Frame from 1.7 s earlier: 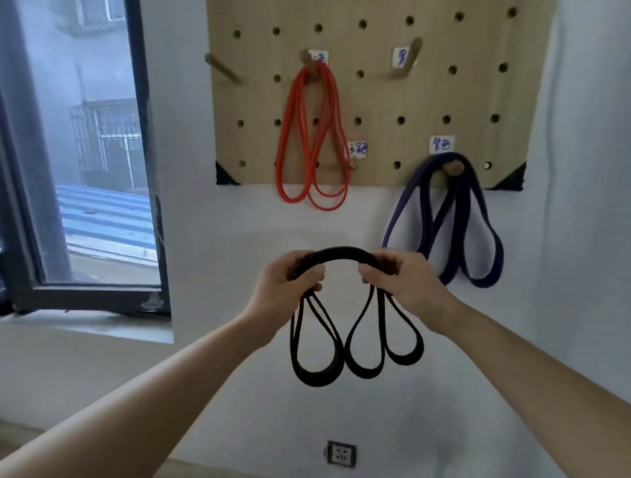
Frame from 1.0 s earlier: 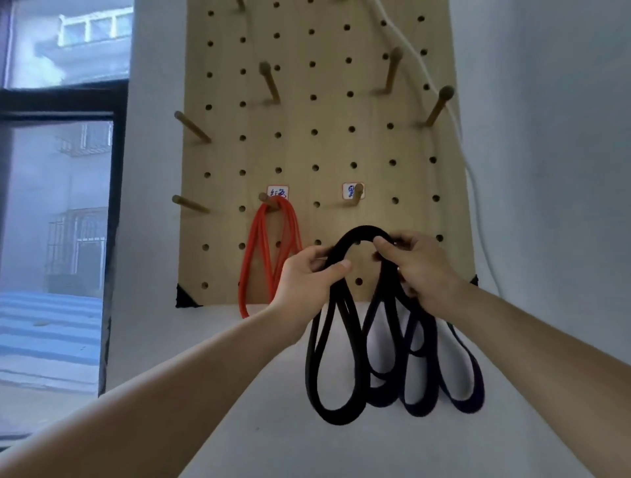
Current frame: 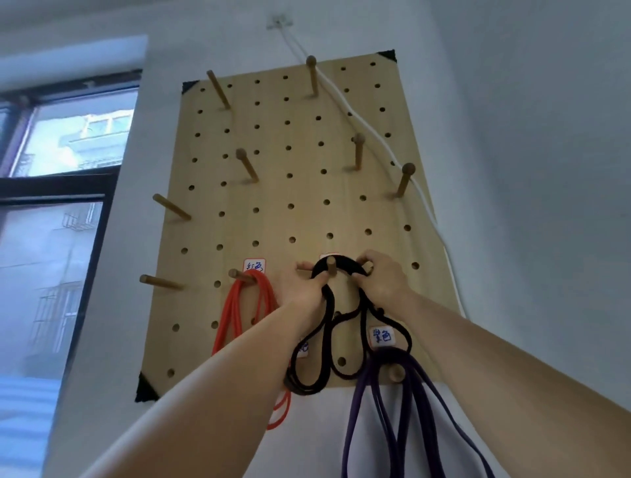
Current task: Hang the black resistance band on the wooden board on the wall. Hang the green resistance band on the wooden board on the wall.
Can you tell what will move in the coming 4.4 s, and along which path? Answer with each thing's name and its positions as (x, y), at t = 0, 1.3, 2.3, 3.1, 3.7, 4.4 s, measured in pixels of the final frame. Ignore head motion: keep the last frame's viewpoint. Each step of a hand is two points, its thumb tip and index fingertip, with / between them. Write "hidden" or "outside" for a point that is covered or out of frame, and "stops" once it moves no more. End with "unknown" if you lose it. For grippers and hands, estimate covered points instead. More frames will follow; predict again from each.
black resistance band: (343, 320) (330, 319) stops
left hand: (328, 270)/(315, 268) (332, 360)/(333, 329) outside/(318, 455) unknown
right hand: (353, 274)/(355, 267) (366, 318)/(363, 311) outside/(370, 468) unknown

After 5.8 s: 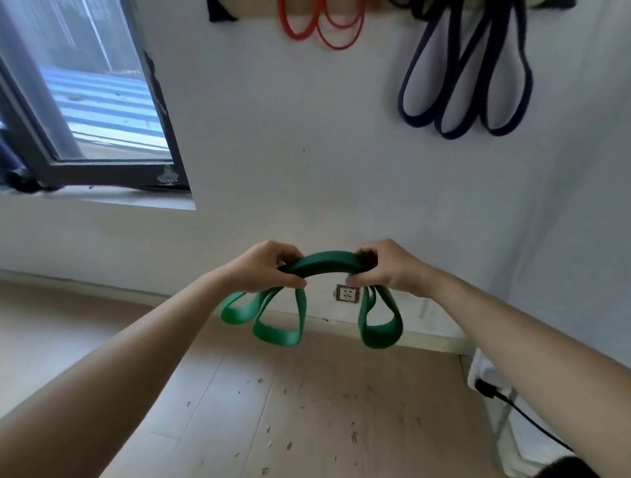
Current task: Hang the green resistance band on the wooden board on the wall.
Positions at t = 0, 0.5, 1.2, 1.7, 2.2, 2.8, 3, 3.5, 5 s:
black resistance band: (414, 8) (414, 8) (414, 8) (414, 8) (414, 8) (414, 8) (414, 8) outside outside
green resistance band: (315, 291) (352, 172) (367, 35) (376, 33) (368, 62) stops
left hand: (305, 282)/(308, 270) (336, 138)/(334, 131) outside outside outside outside outside outside (399, 70)/(422, 22)
right hand: (349, 283)/(352, 273) (373, 105)/(371, 98) outside outside outside outside outside outside outside

